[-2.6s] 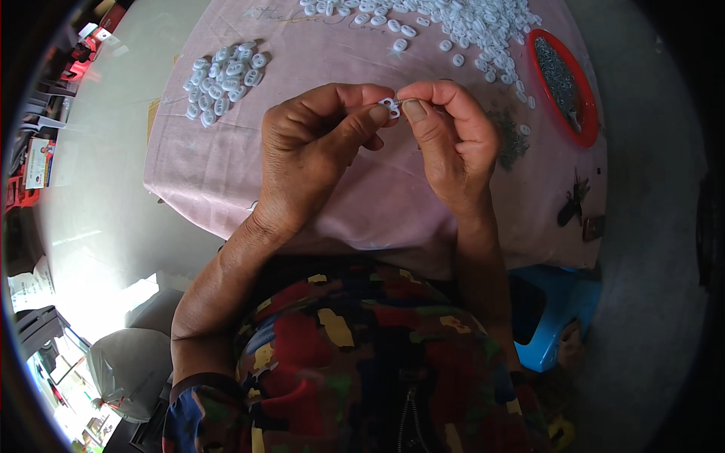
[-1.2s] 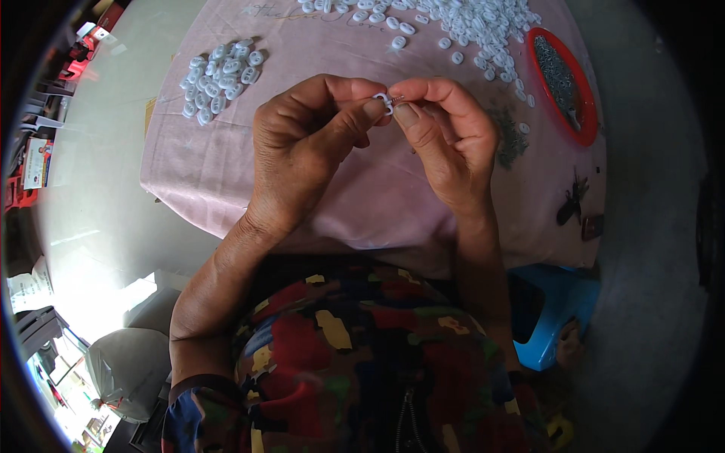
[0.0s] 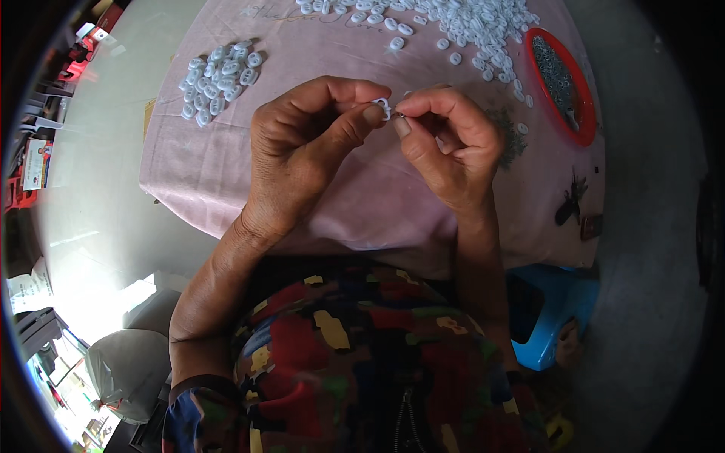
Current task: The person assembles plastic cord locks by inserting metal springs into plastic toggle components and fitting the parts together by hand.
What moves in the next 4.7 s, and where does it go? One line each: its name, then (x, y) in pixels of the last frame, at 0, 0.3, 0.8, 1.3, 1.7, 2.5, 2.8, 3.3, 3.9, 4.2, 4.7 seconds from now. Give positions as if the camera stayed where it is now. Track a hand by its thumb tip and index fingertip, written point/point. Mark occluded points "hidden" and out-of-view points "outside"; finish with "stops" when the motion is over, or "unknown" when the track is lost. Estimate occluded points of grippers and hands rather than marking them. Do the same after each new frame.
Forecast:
left hand: (379, 114)/(383, 92) (383, 116)/(385, 90) (371, 115)/(377, 101) (377, 118)/(383, 102) (380, 124)/(385, 112) (375, 109)/(382, 104) (374, 110)/(380, 105) (377, 120)/(381, 107) (381, 123)/(384, 112) (374, 116)/(380, 107) (381, 125)/(388, 105)
right hand: (406, 124)/(407, 111) (403, 120)/(399, 108) (400, 120)/(400, 109) (406, 124)/(402, 110) (409, 126)/(412, 103) (412, 113)/(406, 97) (417, 108)/(413, 96) (406, 114)/(403, 110) (404, 118)/(403, 110) (404, 119)/(398, 107) (407, 128)/(407, 113)

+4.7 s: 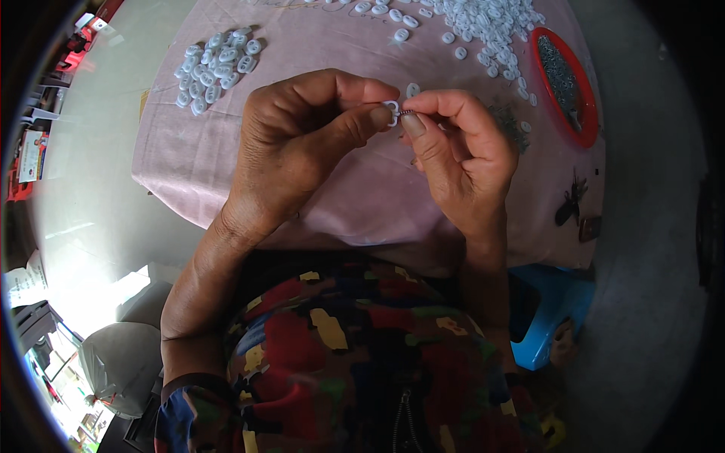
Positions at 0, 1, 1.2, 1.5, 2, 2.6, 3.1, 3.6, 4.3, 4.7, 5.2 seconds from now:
white plastic cord lock insert: (392, 112) (395, 113) (397, 117) (392, 120) (386, 116) (391, 124) (391, 124) (385, 123) (352, 100) (344, 170) (364, 163)
small metal coil spring: (406, 112) (407, 120) (408, 122) (402, 125) (402, 120) (404, 127) (402, 129) (394, 128) (372, 162) hidden hidden
left hand: (386, 115)/(393, 94) (384, 116)/(388, 95) (380, 124)/(384, 106) (384, 127)/(389, 106) (373, 122)/(376, 105) (377, 136)/(387, 118) (383, 130)/(387, 108) (376, 134)/(382, 120) (344, 98)/(349, 94) (331, 173)/(335, 168) (355, 167)/(362, 156)
right hand: (412, 120)/(412, 104) (418, 126)/(423, 117) (419, 127)/(423, 118) (410, 129)/(414, 119) (413, 129)/(412, 113) (412, 130)/(420, 120) (415, 131)/(420, 123) (408, 130)/(408, 122) (409, 132)/(405, 118) (402, 166)/(401, 158) (508, 109)/(510, 98)

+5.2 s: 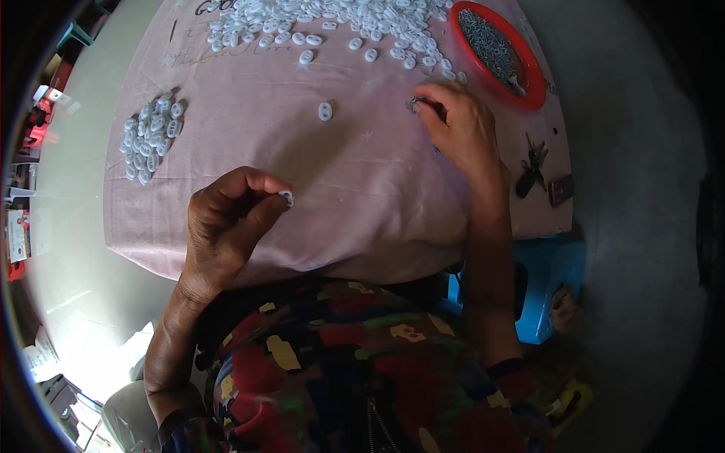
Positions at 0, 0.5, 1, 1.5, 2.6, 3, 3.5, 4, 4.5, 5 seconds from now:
white plastic cord lock insert: (287, 198) (323, 173) (316, 170) hidden (316, 167) (313, 165) (312, 183) (308, 186) stops
small metal coil spring: hidden hidden hidden hidden (409, 85) (354, 143) (323, 183) (318, 186) (319, 191) (313, 196)
left hand: (280, 204)/(283, 193) (316, 177)/(322, 168) (309, 173)/(312, 166) unknown
right hand: (433, 99)/(432, 88) (424, 101)/(425, 96) (428, 106)/(425, 97) (427, 104)/(425, 98) (419, 86)/(420, 76) (368, 142)/(367, 139) (339, 180)/(333, 176) (337, 182)/(331, 177) (335, 187)/(329, 182) (324, 189)/(323, 188)

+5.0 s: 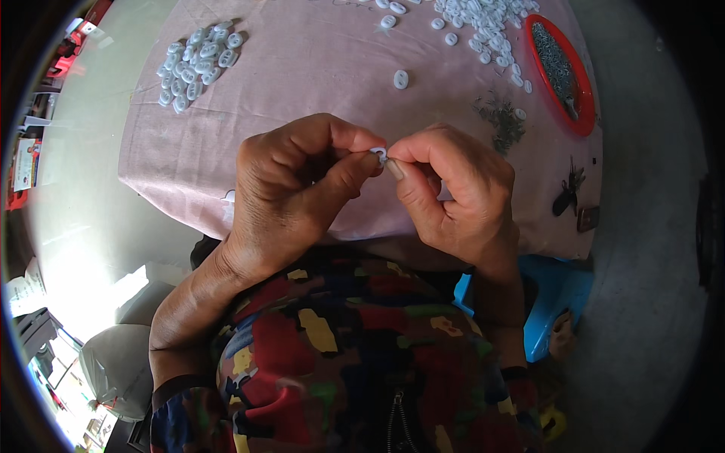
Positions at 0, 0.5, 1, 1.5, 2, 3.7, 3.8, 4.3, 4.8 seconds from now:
white plastic cord lock insert: (382, 150) (380, 148) (384, 153) (389, 156) (384, 146) (356, 152) stops
small metal coil spring: (387, 159) (396, 150) (396, 157) (398, 161) (398, 153) (370, 156) stops
right hand: (400, 154)/(403, 152) (411, 155)/(413, 142) (410, 155)/(411, 148) (409, 161)/(414, 155) (403, 158)/(409, 143) (379, 161)/(376, 146) (381, 159)/(377, 147) stops

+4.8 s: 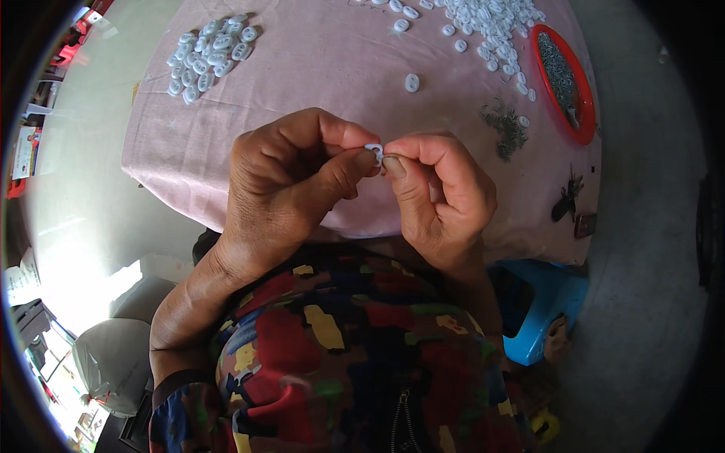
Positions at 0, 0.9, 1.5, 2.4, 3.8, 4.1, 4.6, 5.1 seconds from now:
white plastic cord lock insert: (375, 154) (386, 152) (388, 150) (384, 144) (386, 144) (340, 111) (361, 157) (381, 144)
small metal coil spring: (386, 156) (402, 149) (403, 153) (400, 145) (401, 148) hidden hidden hidden
left hand: (366, 159)/(369, 149) (374, 158)/(382, 143) (377, 158)/(381, 145) (373, 146)/(378, 136) (374, 141)/(380, 135) (333, 110)/(340, 109) (352, 159)/(354, 154) (366, 143)/(376, 136)
right hand: (394, 157)/(397, 148) (403, 159)/(404, 132) (407, 158)/(408, 145) (405, 155)/(405, 139) (415, 155)/(416, 131) (419, 131)/(419, 118) (499, 133)/(502, 126) (506, 123)/(509, 113)

